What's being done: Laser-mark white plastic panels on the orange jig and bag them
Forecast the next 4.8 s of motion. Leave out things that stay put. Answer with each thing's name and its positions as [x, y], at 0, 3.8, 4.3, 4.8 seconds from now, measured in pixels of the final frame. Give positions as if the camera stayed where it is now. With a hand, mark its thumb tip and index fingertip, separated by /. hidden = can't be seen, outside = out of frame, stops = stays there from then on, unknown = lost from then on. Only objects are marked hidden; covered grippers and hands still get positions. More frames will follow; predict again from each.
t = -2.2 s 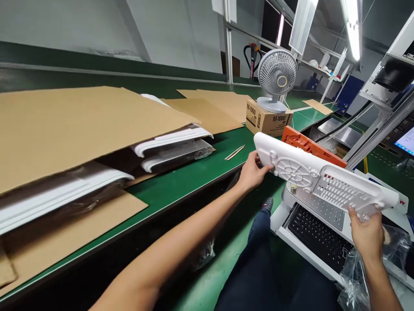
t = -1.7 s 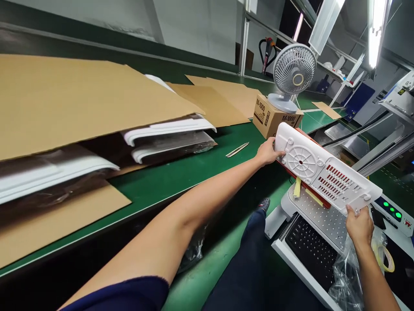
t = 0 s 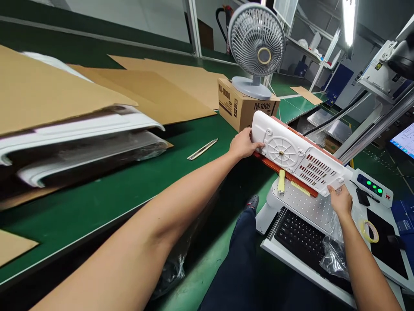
clear plastic bag: [336, 246] outside outside outside
left hand: [263, 145]/[255, 134] outside/[331, 307] outside/[334, 297] outside/[324, 300]
right hand: [330, 186]/[335, 186] outside/[345, 308] outside unknown

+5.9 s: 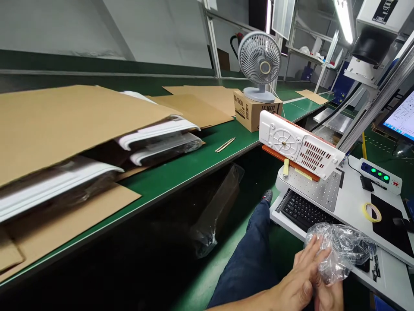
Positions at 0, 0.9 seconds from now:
clear plastic bag: [338, 249] [326, 189]
left hand: [310, 290]/[326, 250] [260, 141]/[255, 135]
right hand: [315, 267]/[323, 242] [318, 183]/[321, 182]

